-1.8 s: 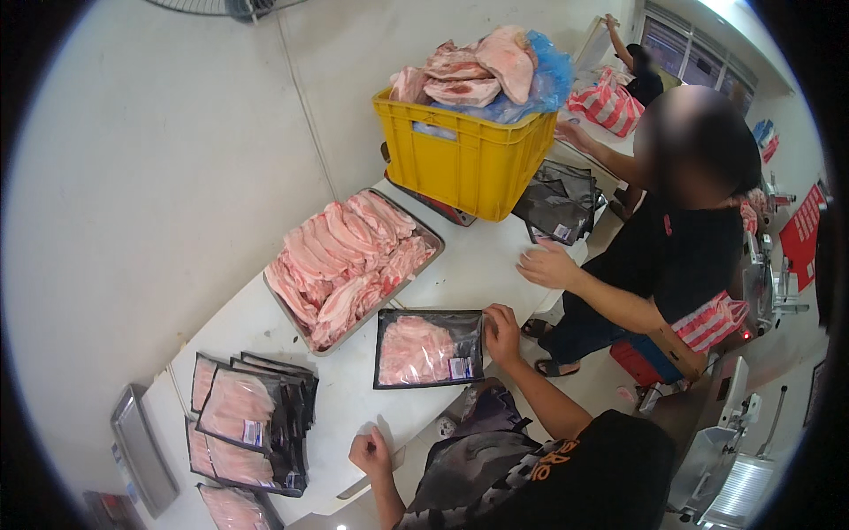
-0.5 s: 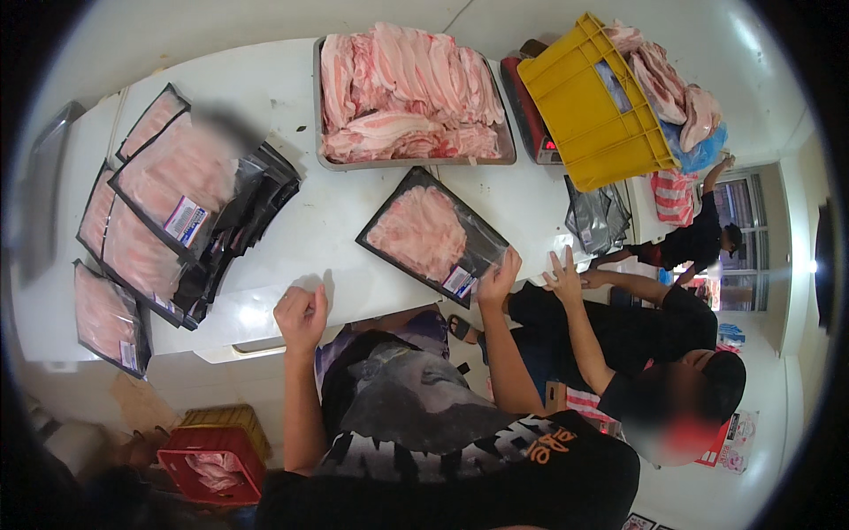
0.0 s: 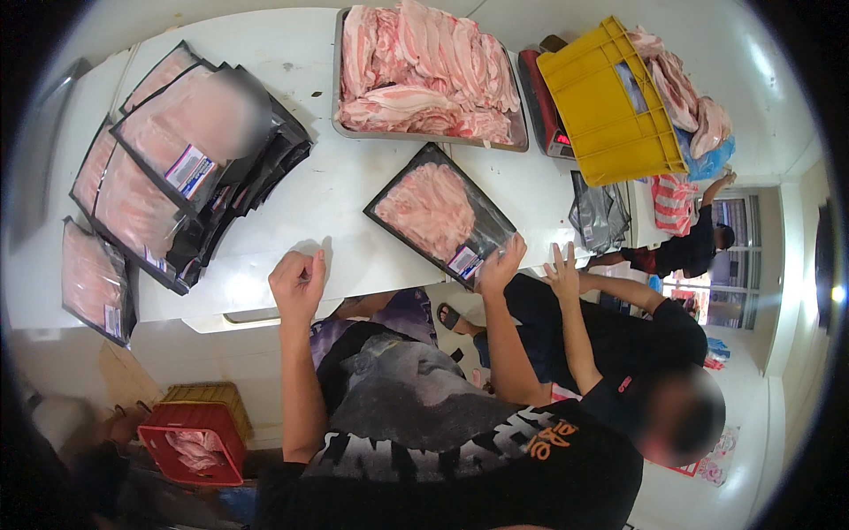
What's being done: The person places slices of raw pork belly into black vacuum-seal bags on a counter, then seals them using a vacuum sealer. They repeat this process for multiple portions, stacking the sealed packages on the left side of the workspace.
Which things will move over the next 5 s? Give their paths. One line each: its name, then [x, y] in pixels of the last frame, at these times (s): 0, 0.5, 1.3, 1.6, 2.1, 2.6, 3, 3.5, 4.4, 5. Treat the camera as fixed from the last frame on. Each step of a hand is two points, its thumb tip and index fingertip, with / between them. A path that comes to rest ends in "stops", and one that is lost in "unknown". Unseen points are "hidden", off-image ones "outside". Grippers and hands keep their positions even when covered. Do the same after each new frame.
red digital scale with steel platform: [544, 109] [544, 109] [544, 109] [544, 109] [544, 109] [544, 109] [544, 109] [544, 109] [576, 114] [570, 110]
left hand: [319, 252]/[310, 269] [317, 249]/[310, 267] [304, 243]/[301, 263] [308, 247]/[301, 268] [311, 246]/[304, 271] [311, 246]/[304, 268] [307, 243]/[299, 265] [306, 242]/[300, 265] [306, 235]/[301, 256] [279, 232]/[282, 254]
right hand: [498, 251]/[510, 230] [496, 247]/[508, 229] [492, 243]/[498, 234] [489, 243]/[495, 234] [488, 246]/[494, 237] [488, 246]/[493, 238] [486, 245]/[492, 237] [485, 245]/[489, 238] [575, 156]/[558, 163] [531, 143]/[520, 156]

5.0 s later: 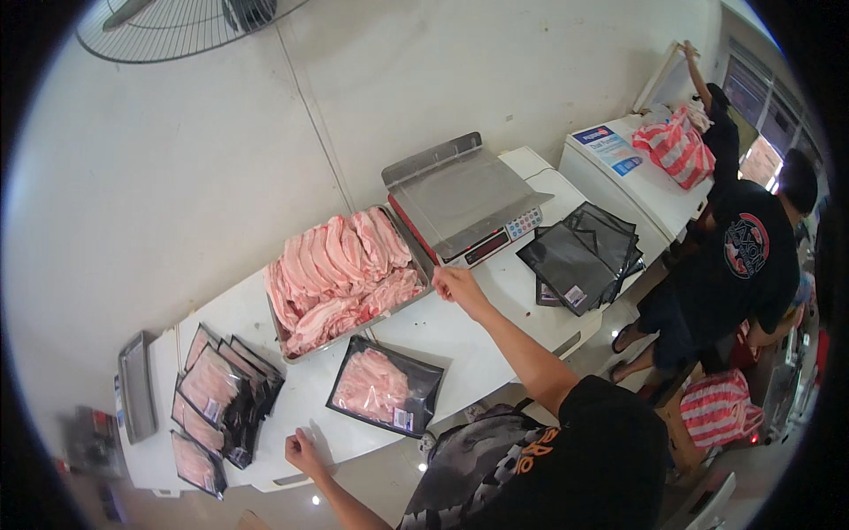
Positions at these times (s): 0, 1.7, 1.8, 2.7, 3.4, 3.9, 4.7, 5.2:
black vacuum bag with pork slices: [385, 387] [375, 378] [377, 372] [489, 199] stops
curved raw pork belly slices: hidden hidden hidden hidden hidden [353, 244] [371, 240] [430, 204]
left hand: [296, 429]/[306, 443] [297, 435]/[310, 445] [297, 436]/[310, 445] [309, 432]/[320, 441] [317, 432]/[326, 440] stops
right hand: [438, 277]/[438, 294] [381, 389]/[361, 375] [387, 382]/[367, 367] [447, 267]/[440, 259] [348, 228]/[345, 204] [342, 235]/[350, 224] [386, 195]/[371, 198] [421, 155]/[421, 163]

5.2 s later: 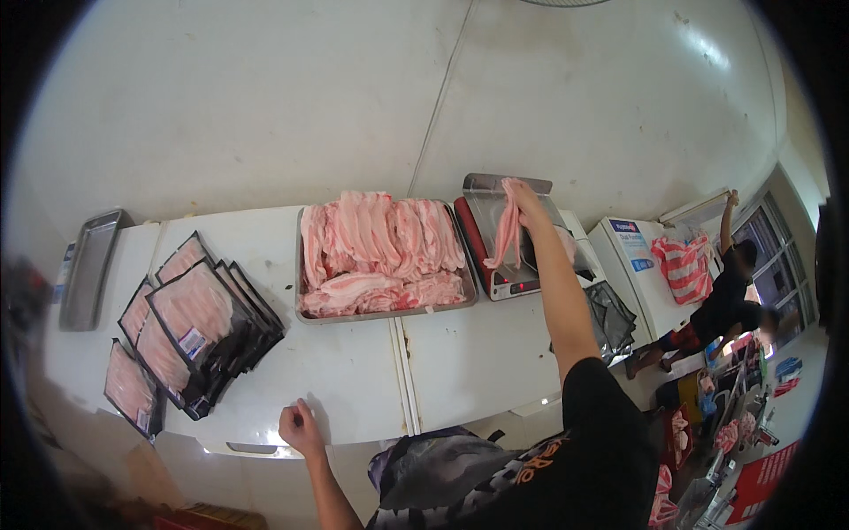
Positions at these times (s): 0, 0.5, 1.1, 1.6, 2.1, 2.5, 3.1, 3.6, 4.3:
long raw pork belly slice: hidden hidden hidden hidden hidden [386, 232] [386, 222] [449, 225] [507, 227]
right hand: [511, 177]/[504, 183] [507, 194]/[519, 183] [430, 203]/[430, 195] [385, 215]/[396, 216] [380, 217]/[393, 218] [376, 219]/[388, 218] [370, 227]/[381, 230] [442, 215]/[441, 211] [541, 250]/[543, 242]

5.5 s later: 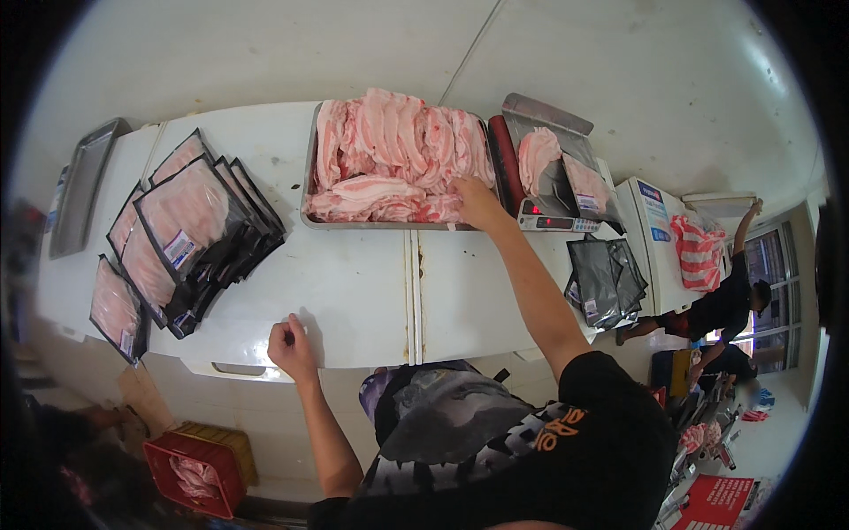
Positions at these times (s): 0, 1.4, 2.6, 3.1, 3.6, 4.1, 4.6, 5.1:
black vacuum bag with pork slices: [589, 187] [589, 187] [589, 187] [589, 187] [589, 187] [598, 198] [576, 309] [464, 307]
small raw pork scrap: hidden [498, 200] [552, 193] stops
left hand: [291, 315]/[296, 333] [291, 314]/[297, 330] [289, 313]/[296, 330] [277, 312]/[286, 328] [515, 295]/[513, 306] [580, 264]/[583, 278] [530, 279]/[548, 273] [362, 377]/[345, 370]
right hand: [456, 204]/[454, 192] [494, 196]/[495, 189] [576, 185]/[581, 174] [618, 219]/[607, 236] [620, 210]/[609, 233] [609, 224]/[606, 240] [607, 337]/[607, 347] [541, 253]/[540, 249]

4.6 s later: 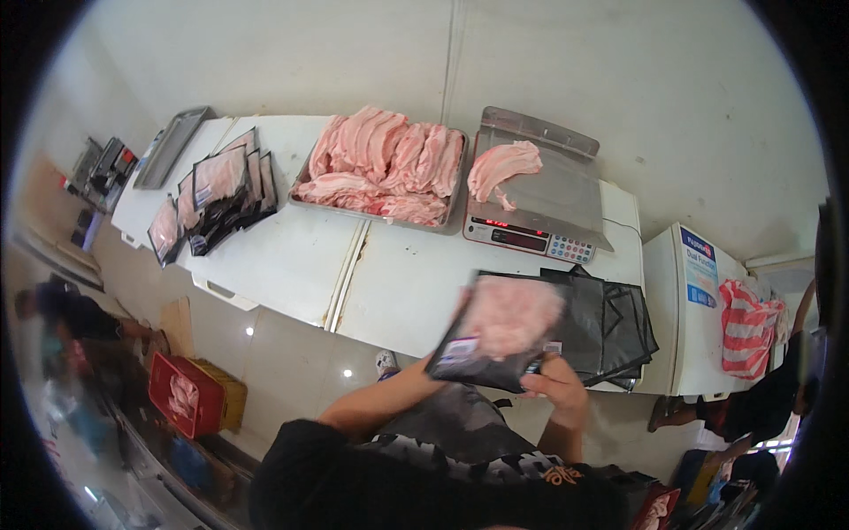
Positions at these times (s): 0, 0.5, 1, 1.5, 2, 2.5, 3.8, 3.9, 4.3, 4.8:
black vacuum bag with pork slices: [501, 329] [386, 291] [386, 291] [381, 287] [380, 291] [373, 288] [395, 279] stops
long raw pork belly slice: [503, 167] [503, 167] [503, 167] [503, 167] [503, 167] [503, 167] [514, 170] [509, 171] [507, 180] [435, 268]
small raw pork scrap: [504, 200] [504, 200] [511, 200] [440, 334] hidden hidden hidden hidden hidden hidden
left hand: [463, 286]/[495, 289] [291, 322]/[288, 316] [421, 340]/[415, 333] [425, 319]/[420, 318] [408, 348]/[404, 341] [345, 318]/[343, 319] [384, 295]/[383, 291] [388, 310]/[386, 306] [371, 318]/[372, 319] [430, 286]/[434, 265]
right hand: [525, 372]/[531, 389] [474, 257]/[481, 256] [510, 202]/[513, 196] [445, 329]/[440, 322] [423, 332]/[408, 311] [409, 315]/[390, 290] [528, 171]/[521, 153] [524, 170]/[513, 155] [516, 190]/[511, 180] [442, 306]/[435, 302]

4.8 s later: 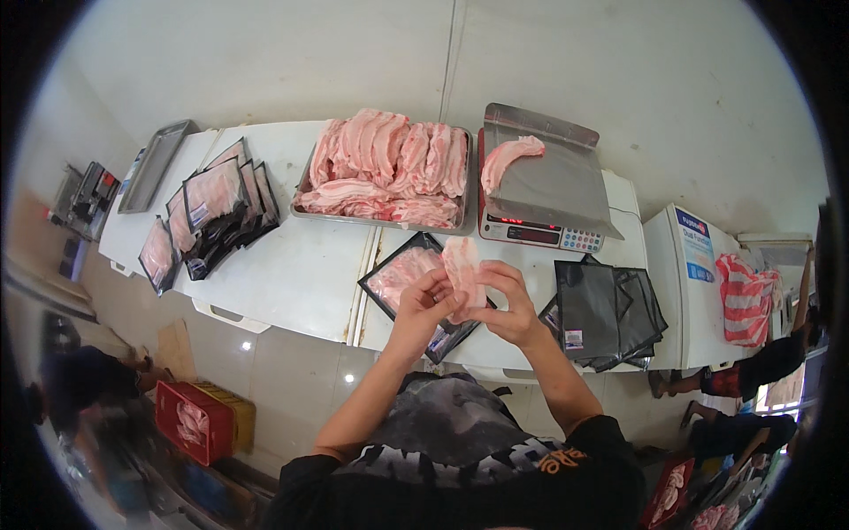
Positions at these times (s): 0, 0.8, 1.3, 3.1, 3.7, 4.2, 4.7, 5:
black vacuum bag with pork slices: [414, 288] [414, 288] [414, 288] [414, 288] [431, 287] [413, 288] [405, 296] [396, 294]
long raw pork belly slice: [462, 274] [474, 283] [482, 294] [481, 315] [503, 359] [433, 290] [431, 291] [424, 289]
left hand: [459, 293]/[459, 270] [458, 291]/[460, 270] [470, 306]/[469, 284] [459, 296]/[464, 298] [467, 335]/[463, 330] [466, 333]/[463, 328] [471, 340]/[473, 333] [468, 338]/[472, 326]
right hand: [471, 312]/[467, 308] [490, 278]/[489, 248] [479, 303]/[474, 286] [504, 309]/[481, 283] [511, 363]/[501, 334] [419, 299]/[407, 276] [425, 309]/[414, 297] [408, 308]/[397, 297]

